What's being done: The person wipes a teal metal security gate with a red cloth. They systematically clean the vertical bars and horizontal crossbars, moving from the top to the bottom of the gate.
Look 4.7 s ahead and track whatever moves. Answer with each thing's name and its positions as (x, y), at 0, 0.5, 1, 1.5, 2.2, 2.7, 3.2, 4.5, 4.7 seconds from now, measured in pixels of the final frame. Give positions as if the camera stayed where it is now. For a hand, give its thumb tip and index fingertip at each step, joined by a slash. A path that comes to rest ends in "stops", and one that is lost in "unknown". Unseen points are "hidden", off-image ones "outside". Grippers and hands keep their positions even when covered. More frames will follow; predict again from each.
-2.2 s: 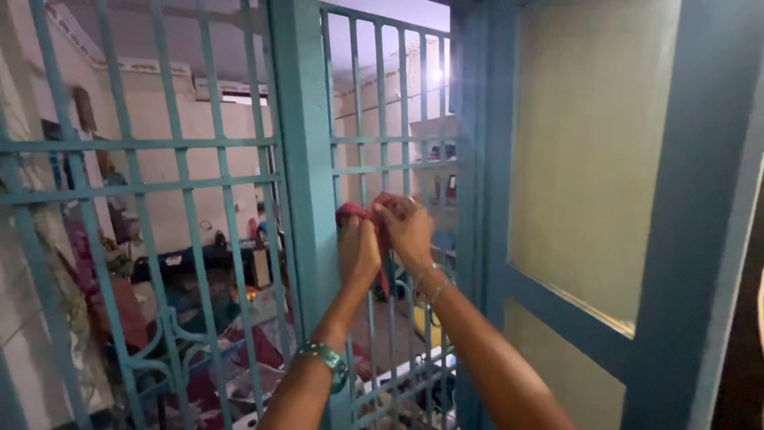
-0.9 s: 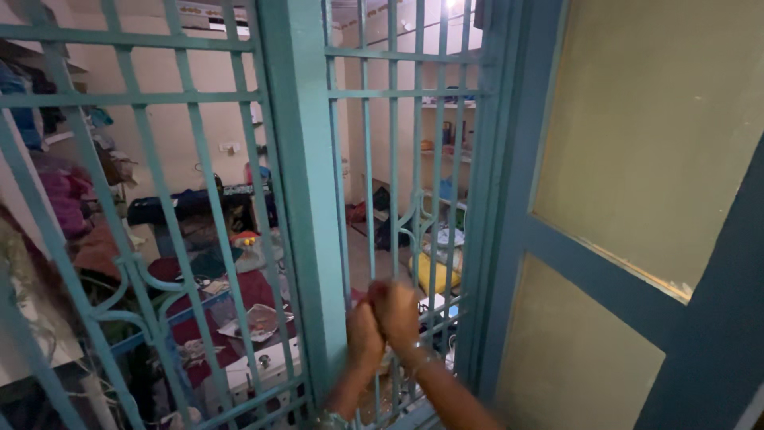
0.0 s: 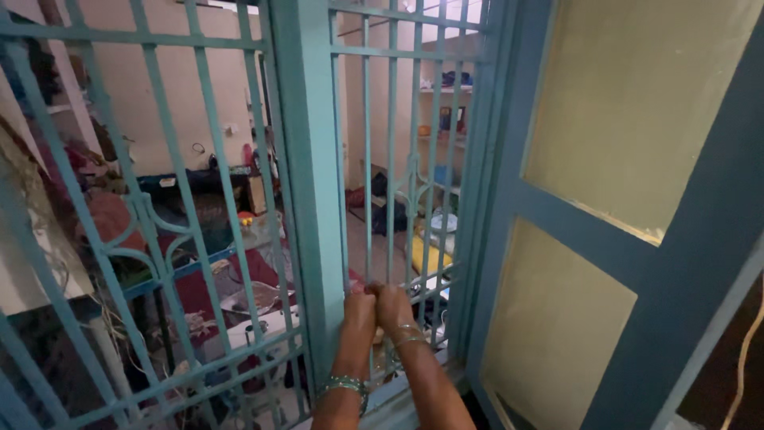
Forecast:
red cloth: (364, 289) (366, 292) (369, 287) (378, 177) (388, 73) (391, 101) (393, 77) (390, 79) (393, 84)
left hand: (370, 290)/(376, 295) (369, 308)/(369, 306) (377, 310)/(375, 305) (382, 198)/(380, 193) (394, 97)/(389, 72) (394, 109)/(396, 100) (391, 98)/(395, 94) (391, 92)/(397, 79) (399, 106)/(397, 87)
right hand: (376, 291)/(367, 287) (372, 296)/(367, 291) (373, 283)/(366, 282) (390, 152)/(389, 162) (398, 84)/(398, 66) (402, 105)/(397, 93) (392, 100)/(397, 66) (402, 89)/(396, 74) (398, 87)/(400, 77)

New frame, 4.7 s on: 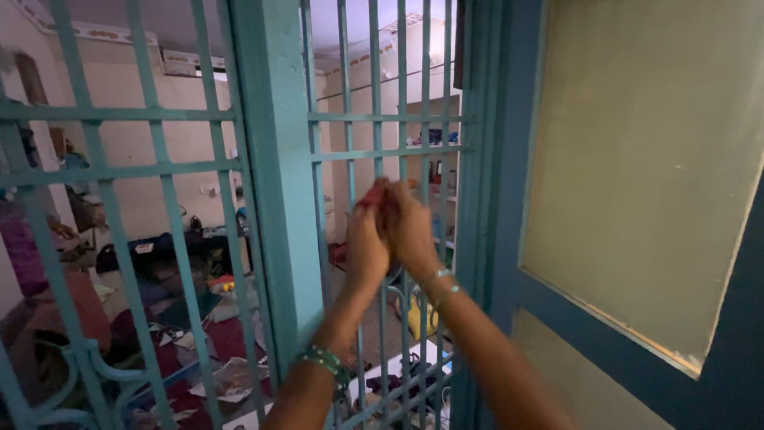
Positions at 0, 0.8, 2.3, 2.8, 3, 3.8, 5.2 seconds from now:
red cloth: (377, 198) (386, 334) (380, 312) (392, 389) (387, 312) (399, 302) (396, 312)
left hand: (385, 219)/(382, 198) (370, 358)/(391, 351) (381, 331)/(381, 313) (385, 388)/(385, 378) (391, 334)/(382, 313) (404, 326)/(405, 310) (395, 336)/(396, 313)
right hand: (382, 204)/(384, 193) (390, 346)/(383, 331) (386, 319)/(387, 304) (400, 370)/(396, 366) (405, 302)/(399, 302) (410, 308)/(412, 283) (416, 313)/(413, 298)

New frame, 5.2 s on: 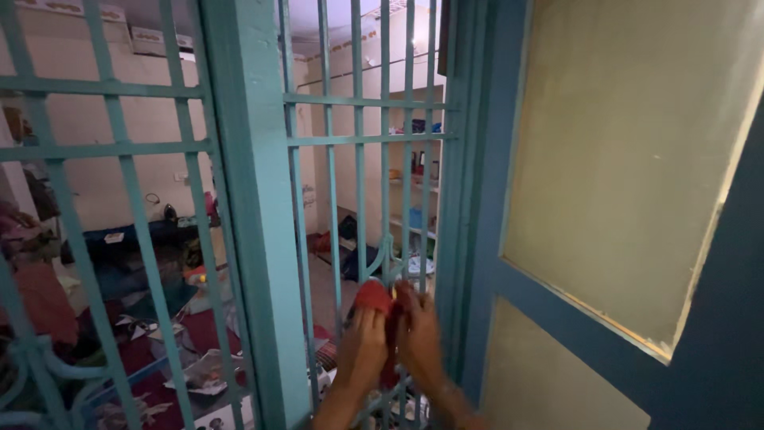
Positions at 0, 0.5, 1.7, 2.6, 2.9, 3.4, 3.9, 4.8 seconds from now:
red cloth: (380, 303) (389, 299) (409, 162) (408, 286) (405, 278) (403, 342) (404, 354) (420, 177)
left hand: (378, 328)/(380, 304) (388, 322)/(387, 293) (424, 190)/(414, 168) (426, 321)/(408, 287) (412, 299)/(415, 285) (409, 346)/(420, 342) (414, 356)/(412, 344) (424, 192)/(413, 160)
right hand: (400, 304)/(396, 288) (405, 275)/(399, 257) (415, 165)/(410, 155) (413, 278)/(414, 272) (408, 279)/(404, 269) (410, 345)/(401, 337) (416, 370)/(403, 347) (426, 159)/(431, 144)

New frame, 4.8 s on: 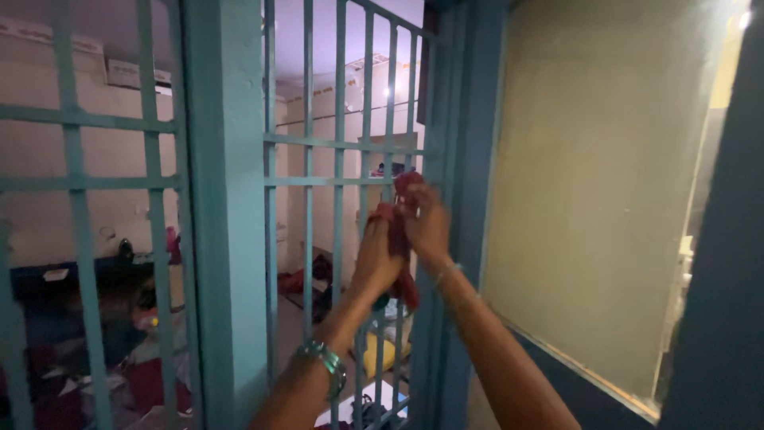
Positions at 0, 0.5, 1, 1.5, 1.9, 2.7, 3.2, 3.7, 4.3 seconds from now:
red cloth: (399, 227) (398, 210) (398, 285) (394, 367) (394, 385) (392, 400) (388, 401) (356, 393) (278, 226)
left hand: (402, 242)/(392, 209) (417, 245)/(404, 222) (410, 313)/(400, 289) (397, 412)/(387, 382) (391, 429)/(386, 401) outside/(395, 415) outside/(396, 422) outside/(361, 399) (291, 260)/(288, 219)
right hand: (405, 209)/(410, 194) (399, 207)/(395, 197) (396, 286)/(393, 277) (389, 364)/(389, 360) (390, 389)/(400, 370) (396, 404)/(400, 391) (397, 400)/(394, 392) (379, 398)/(372, 382) (309, 204)/(319, 188)

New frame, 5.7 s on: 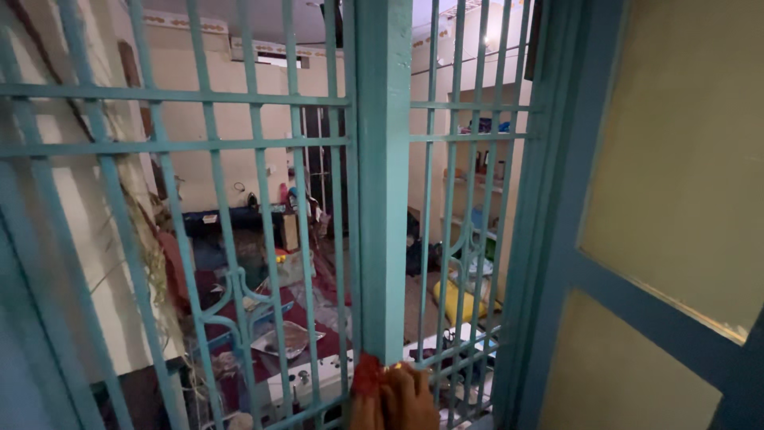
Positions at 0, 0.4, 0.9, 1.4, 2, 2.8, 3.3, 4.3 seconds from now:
red cloth: (370, 375) (323, 245) (365, 207) (367, 279) (366, 379) outside outside outside
left hand: (381, 362)/(376, 338) (337, 273)/(321, 242) (367, 249)/(364, 212) (367, 317)/(363, 286) (372, 413)/(365, 380) outside/(346, 427) outside/(299, 426) outside
right hand: (386, 388)/(391, 370) (355, 259)/(362, 239) (375, 223)/(382, 183) (375, 297)/(370, 263) (374, 402)/(374, 376) outside outside/(304, 415) outside

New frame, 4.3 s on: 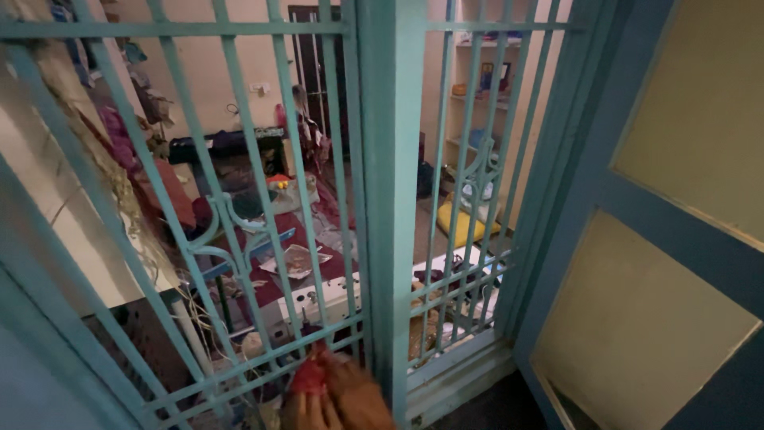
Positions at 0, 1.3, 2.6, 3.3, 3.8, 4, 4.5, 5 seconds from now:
red cloth: (312, 374) (425, 317) (462, 289) (486, 273) (502, 270) (498, 281) (497, 283) (489, 301)
left hand: (327, 374)/(313, 350) (442, 329)/(431, 307) (470, 310)/(464, 289) (493, 291)/(487, 285) (505, 291)/(505, 284) (506, 296)/(499, 290) (511, 295)/(499, 290) (484, 280)/(477, 286)
right hand: (335, 383)/(329, 358) (437, 324)/(423, 301) (473, 296)/(469, 267) (505, 284)/(505, 248) (507, 269)/(506, 255) (512, 275)/(511, 259) (512, 273)/(508, 259) (498, 280)/(492, 269)

